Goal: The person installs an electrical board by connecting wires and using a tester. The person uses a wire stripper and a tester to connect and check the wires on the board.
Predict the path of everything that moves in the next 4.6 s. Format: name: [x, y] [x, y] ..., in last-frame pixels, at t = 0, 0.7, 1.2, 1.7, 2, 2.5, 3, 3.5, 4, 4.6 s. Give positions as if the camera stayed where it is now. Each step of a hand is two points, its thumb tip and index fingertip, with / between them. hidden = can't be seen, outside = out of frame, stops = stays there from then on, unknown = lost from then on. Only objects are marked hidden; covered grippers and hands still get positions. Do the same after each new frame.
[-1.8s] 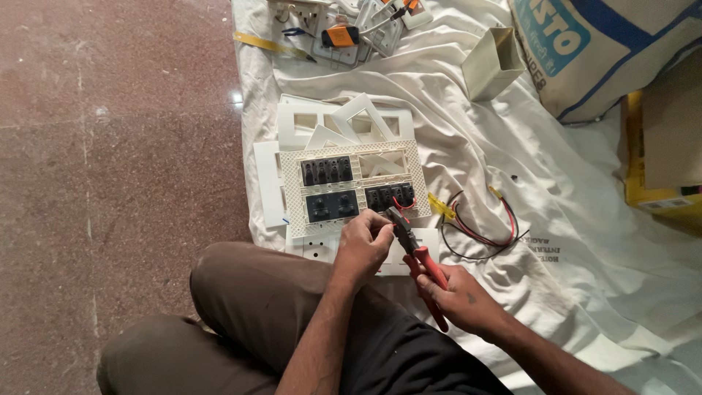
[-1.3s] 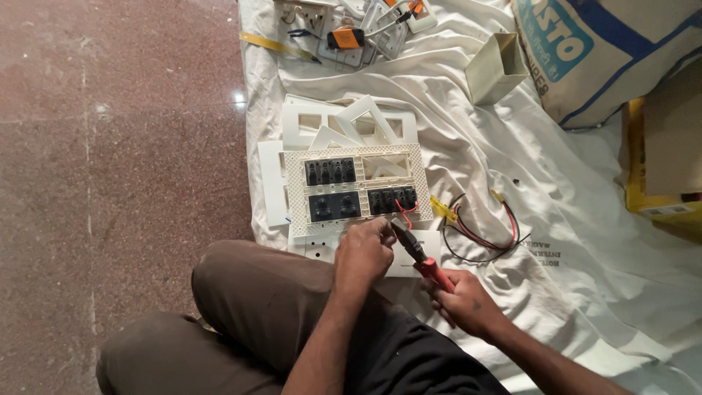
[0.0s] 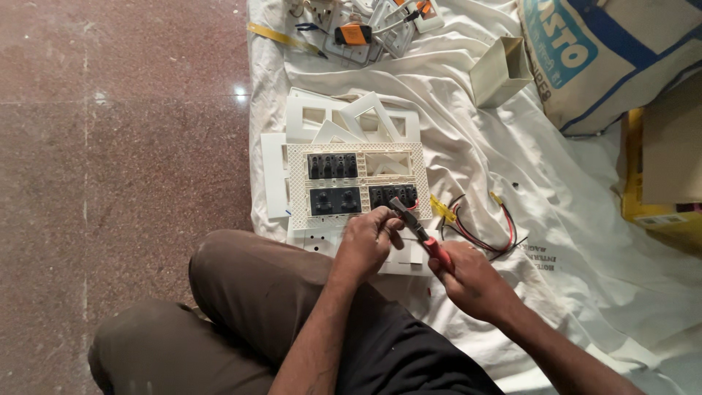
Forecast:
red-handled pliers: [427, 240] [426, 236] [416, 232] [473, 219] [449, 228] [440, 236] [432, 236] [434, 231] [430, 235] [434, 250]
short red wire: [396, 234] [405, 224] [404, 220] [396, 223] [402, 225] [404, 227] [403, 226] [409, 231] [408, 245] [413, 230]
left hand: [395, 218]/[400, 223] [416, 234]/[398, 229] [395, 218]/[382, 227] [388, 232]/[387, 219] [414, 218]/[408, 210] [415, 215]/[409, 214] [404, 215]/[406, 213] [411, 218]/[414, 212] [418, 225]/[401, 224] [414, 220]/[413, 230]
right hand: [429, 260]/[439, 264] [428, 257]/[434, 254] [424, 263]/[423, 265] [462, 241]/[447, 243] [445, 250]/[433, 253] [447, 262]/[444, 245] [434, 256]/[437, 269] [441, 253]/[448, 247] [431, 260]/[435, 265] [433, 273]/[428, 280]

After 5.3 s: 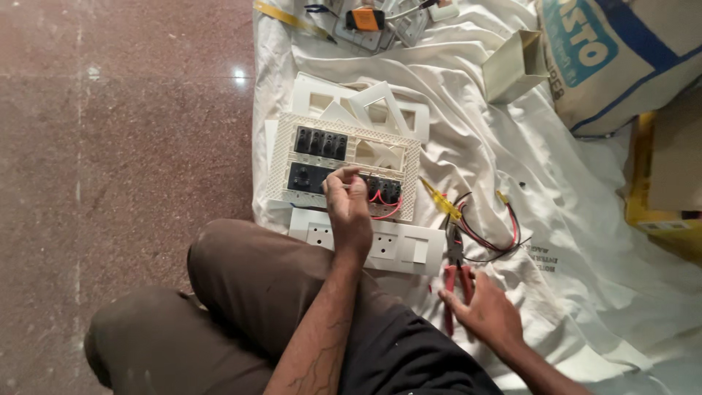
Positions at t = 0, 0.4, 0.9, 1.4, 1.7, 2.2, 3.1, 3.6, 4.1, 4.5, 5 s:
yellow tester screwdriver: [443, 203] [431, 194] [389, 177] [383, 200] [389, 206] [394, 209] [393, 244] [375, 231] [409, 221] [399, 234] [382, 233]
short red wire: [386, 215] [379, 217] [377, 218] [387, 233] [389, 239] [388, 246] [385, 265] [385, 260] [385, 262] [382, 262] [380, 265]
cream switchboard with black switches: [348, 168] [343, 169] [339, 170] [332, 168] stops
left hand: [358, 181]/[355, 172] [341, 179]/[347, 182] [345, 176]/[351, 182] [379, 184]/[386, 188] [383, 189]/[388, 193] [386, 198]/[391, 198] [389, 205]/[390, 203] [382, 200]/[385, 201] [389, 200]/[389, 201] [380, 199]/[382, 202] [379, 199]/[381, 201]
right hand: [442, 293]/[470, 273] [433, 200]/[437, 188] [380, 193]/[381, 169] [387, 199]/[391, 189] [393, 200]/[397, 189] [396, 206]/[398, 194] [403, 218]/[400, 210] [396, 219]/[396, 197] [401, 212]/[398, 201] [390, 213]/[387, 201] [397, 207]/[388, 201]

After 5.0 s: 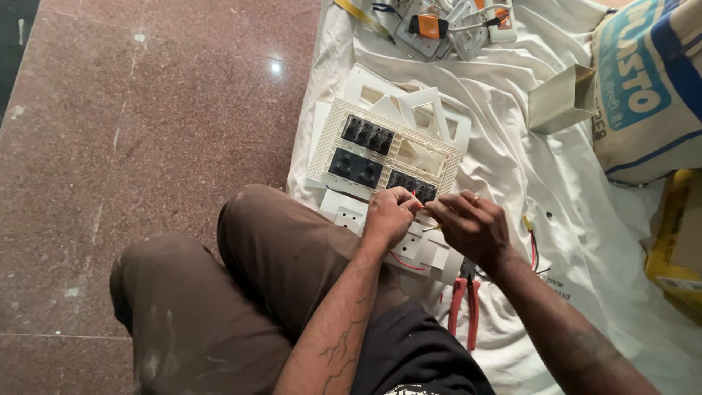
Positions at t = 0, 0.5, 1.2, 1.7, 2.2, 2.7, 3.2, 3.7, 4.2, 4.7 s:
yellow tester screwdriver: [439, 226] [444, 201] [436, 181] [427, 186] [434, 180] [437, 183] [431, 182] [439, 196] [424, 186] [425, 180]
short red wire: [406, 264] [405, 262] [411, 250] [420, 240] [424, 229] stops
left hand: [416, 202]/[416, 205] [418, 198]/[416, 203] [400, 192]/[396, 189] [398, 188]/[395, 190] [396, 194]/[394, 198] [396, 196]/[394, 196] [393, 197]/[392, 195] stops
right hand: [437, 212]/[430, 204] [432, 206]/[435, 197] [412, 186]/[411, 186] [408, 184]/[406, 186] [411, 186]/[410, 178] [413, 190]/[411, 178] [429, 201]/[420, 176] [427, 202]/[430, 186] [417, 191]/[417, 186] [415, 190]/[421, 182]

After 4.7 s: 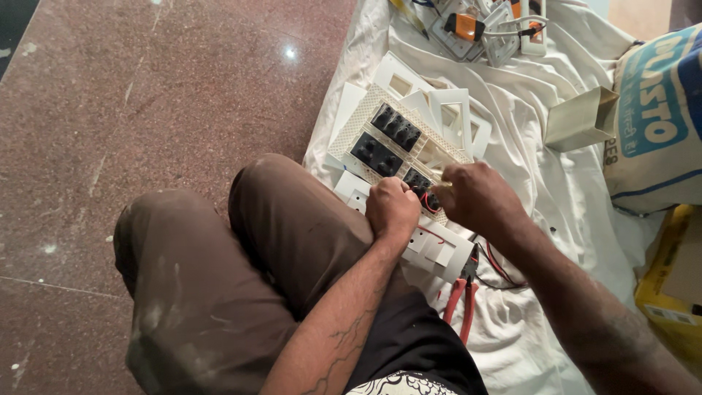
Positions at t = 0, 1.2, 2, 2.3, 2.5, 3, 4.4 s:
left hand: [405, 192]/[408, 192] [419, 196]/[415, 197] [416, 199]/[416, 198] [413, 197]/[411, 197] [415, 195]/[416, 193] [412, 192]/[412, 195] [420, 190]/[417, 197]
right hand: [435, 192]/[441, 185] [442, 193]/[447, 193] [446, 195]/[443, 187] [450, 199]/[448, 199] [443, 193]/[446, 185] [444, 196]/[446, 193] [444, 193]/[449, 180]

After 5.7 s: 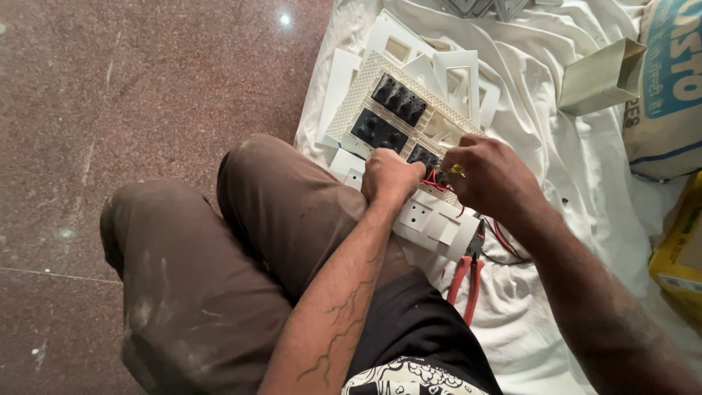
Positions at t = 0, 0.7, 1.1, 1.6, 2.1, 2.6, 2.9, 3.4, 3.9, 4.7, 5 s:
yellow tester screwdriver: [456, 169] [455, 166] [471, 160] [454, 175] [456, 155] [453, 162] stops
short red wire: [438, 187] [441, 198] [415, 227] [410, 226] [430, 216] [436, 204] [435, 205] [439, 197] stops
left hand: [418, 169]/[404, 171] [420, 171]/[411, 175] [417, 170]/[414, 171] [417, 170]/[413, 174] [420, 171]/[402, 174] [416, 169]/[401, 174] [413, 167]/[401, 170] [416, 168]/[404, 169] [415, 164]/[413, 169] [417, 165]/[411, 168] [416, 170]/[417, 165]
right hand: [451, 176]/[452, 172] [445, 175]/[450, 168] [454, 173]/[452, 157] [429, 171]/[433, 172] [435, 163]/[437, 145] [435, 168]/[431, 152] stops

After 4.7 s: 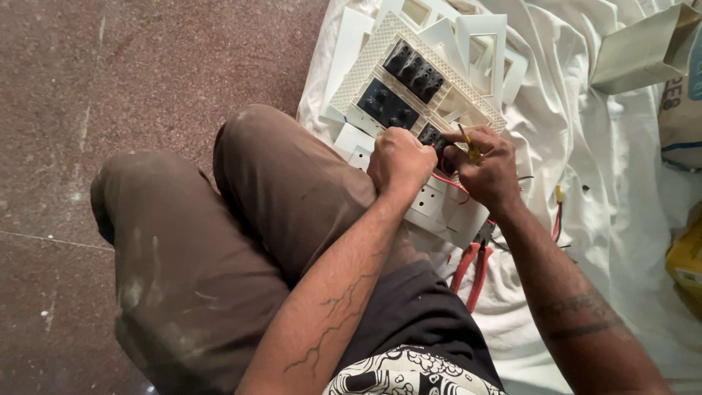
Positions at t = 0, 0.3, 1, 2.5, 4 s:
yellow tester screwdriver: [472, 150] [471, 149] [451, 155] [467, 144] [471, 146]
left hand: [428, 150]/[422, 153] [426, 154]/[428, 149] [418, 146]/[422, 142] [425, 145]/[429, 146] [430, 146]/[433, 144]
right hand: [450, 152]/[445, 134] [448, 151]/[443, 132] [439, 170]/[434, 142] [466, 153]/[472, 150] [458, 157]/[483, 145]

